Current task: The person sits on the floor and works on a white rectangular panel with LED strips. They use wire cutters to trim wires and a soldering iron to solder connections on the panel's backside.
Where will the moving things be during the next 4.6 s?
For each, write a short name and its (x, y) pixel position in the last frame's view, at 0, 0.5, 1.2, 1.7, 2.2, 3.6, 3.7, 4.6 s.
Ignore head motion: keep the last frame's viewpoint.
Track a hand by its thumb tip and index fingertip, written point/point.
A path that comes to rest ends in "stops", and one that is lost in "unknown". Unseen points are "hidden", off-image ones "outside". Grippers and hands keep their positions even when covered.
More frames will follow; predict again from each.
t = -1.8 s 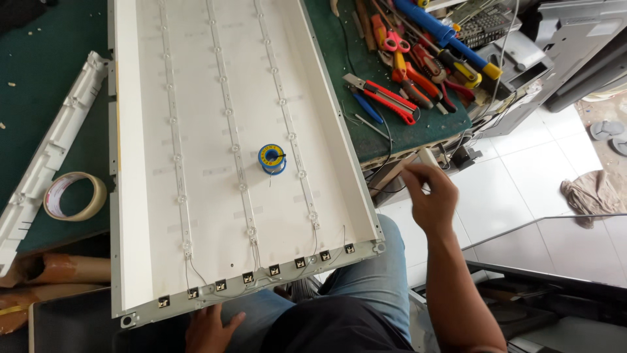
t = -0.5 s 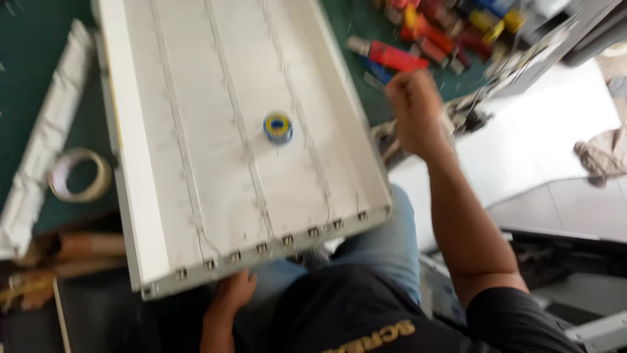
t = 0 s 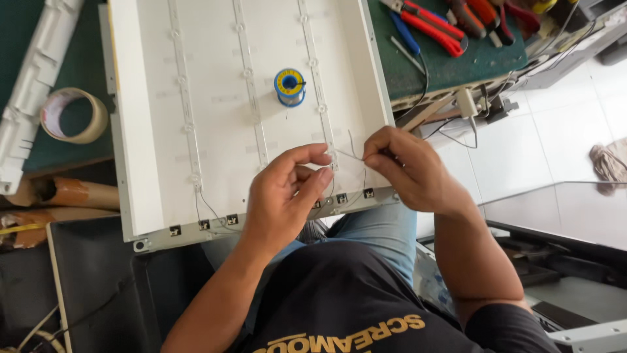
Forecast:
short thin wire piece: (346, 154) (355, 165) (355, 165) (352, 167) (348, 152) (346, 155) (346, 148) (354, 169)
short thin wire piece: (352, 142) (356, 149) (373, 157) (388, 148) (389, 144) (410, 58) (406, 57) (398, 59)
left hand: (329, 179)/(327, 157) (338, 175)/(337, 174) (334, 173)/(333, 173) (333, 172)/(333, 174) (323, 163)/(324, 162) (319, 169)/(322, 169) (318, 167)/(320, 167) (333, 176)/(336, 175)
right hand: (367, 160)/(365, 159) (378, 160)/(378, 160) (384, 162)/(386, 154) (408, 154)/(410, 142) (411, 149)/(414, 141) (422, 84)/(426, 80) (419, 83)/(426, 76) (374, 158)/(374, 152)

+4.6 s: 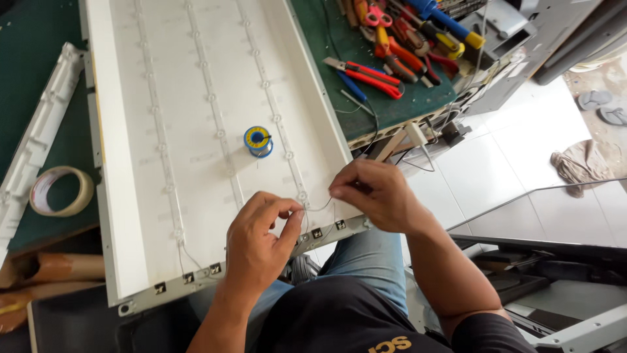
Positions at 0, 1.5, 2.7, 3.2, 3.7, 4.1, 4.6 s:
blue-handled wire cutters: (350, 84) (350, 84) (384, 291) (335, 322) (315, 303) (309, 293) (314, 280)
left hand: (300, 216)/(302, 215) (262, 259)/(268, 256) (332, 299)/(331, 300) (330, 315)/(325, 318) (319, 294)/(329, 300) (319, 295)/(320, 295) (316, 289)/(313, 288)
right hand: (333, 196)/(333, 191) (372, 50)/(367, 50) (386, 297)/(384, 297) (328, 322)/(333, 317) (324, 291)/(334, 303) (316, 293)/(326, 298) (313, 288)/(323, 281)

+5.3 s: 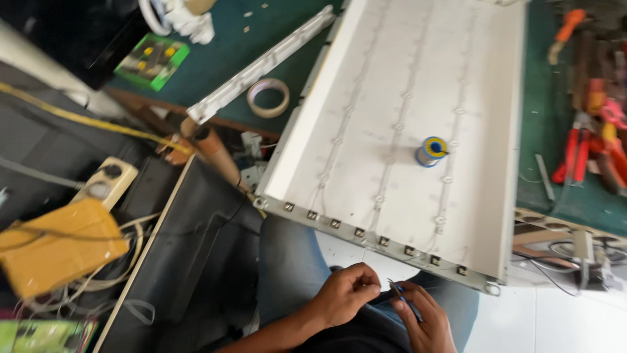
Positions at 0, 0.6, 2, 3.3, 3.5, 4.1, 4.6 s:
blue-handled wire cutters: (405, 299) (396, 304) (384, 313) (383, 316) (382, 316) (383, 317) (384, 321)
left hand: (380, 293)/(379, 293) (382, 318)/(380, 314) (366, 309)/(366, 304) (365, 312)/(365, 308) stops
right hand: (398, 304)/(396, 308) (387, 308)/(389, 312) (379, 324)/(384, 330) (377, 325)/(385, 334) stops

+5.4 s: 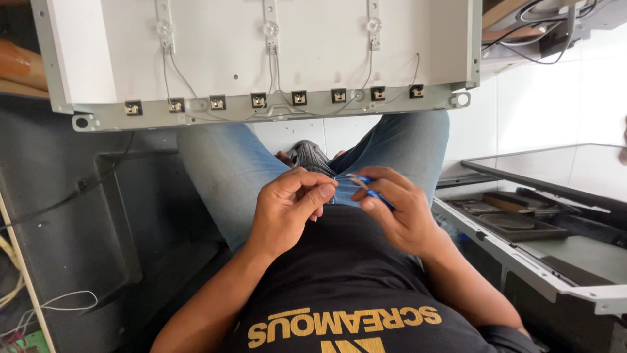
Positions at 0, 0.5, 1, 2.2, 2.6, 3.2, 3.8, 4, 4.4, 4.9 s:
blue-handled wire cutters: (369, 188) (354, 194) (406, 162) (478, 132) (542, 15) outside (520, 125) (442, 177) (406, 200) (377, 188)
left hand: (331, 192)/(334, 191) (331, 192)/(332, 191) (339, 208)/(340, 210) (331, 200)/(334, 198) (311, 201)/(312, 195) (309, 192)/(311, 192) (326, 188)/(325, 184) (374, 198)/(378, 187) (355, 204)/(352, 201) unknown
right hand: (365, 206)/(359, 205) (350, 206)/(360, 212) (412, 179)/(399, 197) (434, 141)/(450, 135) (490, 38)/(500, 22) outside (478, 161)/(469, 168) (405, 199)/(403, 204) (372, 217)/(371, 213) (351, 213)/(349, 207)

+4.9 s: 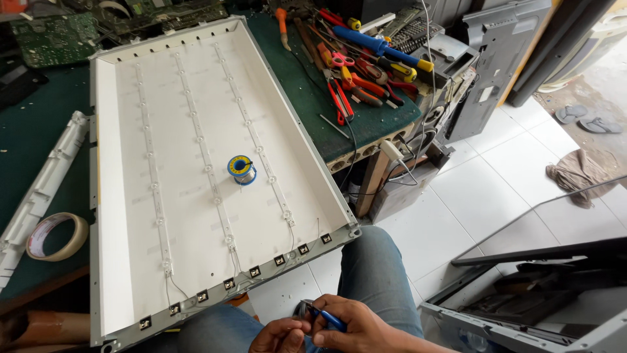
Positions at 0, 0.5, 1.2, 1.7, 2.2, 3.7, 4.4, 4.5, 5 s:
blue and yellow solder spool: (241, 170) (241, 170) hidden hidden hidden (243, 170) (254, 229) stops
blue-handled wire cutters: (323, 315) (334, 314) (305, 309) (306, 313) (311, 316) (325, 134) stops
short thin wire piece: hidden hidden (294, 310) (293, 312) (297, 317) hidden (255, 312) (263, 313) (272, 308)
right hand: (315, 344)/(318, 342) (325, 335)/(326, 337) (309, 325)/(316, 324) (306, 326)/(322, 332) (319, 328)/(333, 341) (249, 184)/(226, 172) (267, 241)/(261, 239) (262, 250)/(261, 248) (262, 257)/(267, 261)

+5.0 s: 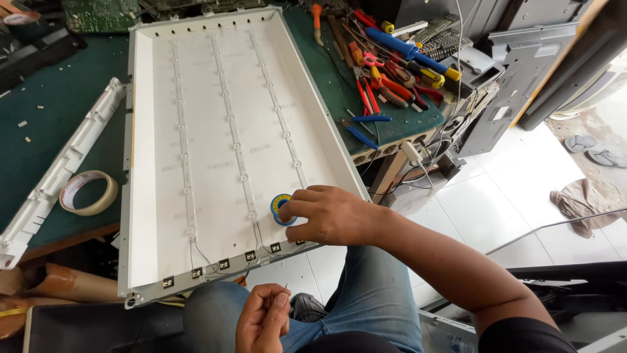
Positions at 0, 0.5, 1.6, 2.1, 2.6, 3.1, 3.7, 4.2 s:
orange soldering iron: (316, 17) hidden (312, 8) (318, 42) (329, 101) (354, 239) (308, 234) (310, 232)
short thin wire piece: (286, 287) (292, 274) hidden hidden hidden (278, 250) (279, 248) (281, 246)
left hand: (283, 301)/(291, 300) (293, 290)/(291, 283) unknown
right hand: (289, 234)/(295, 238) (334, 251)/(332, 238) (311, 41)/(317, 36) (355, 6)/(353, 15) unknown

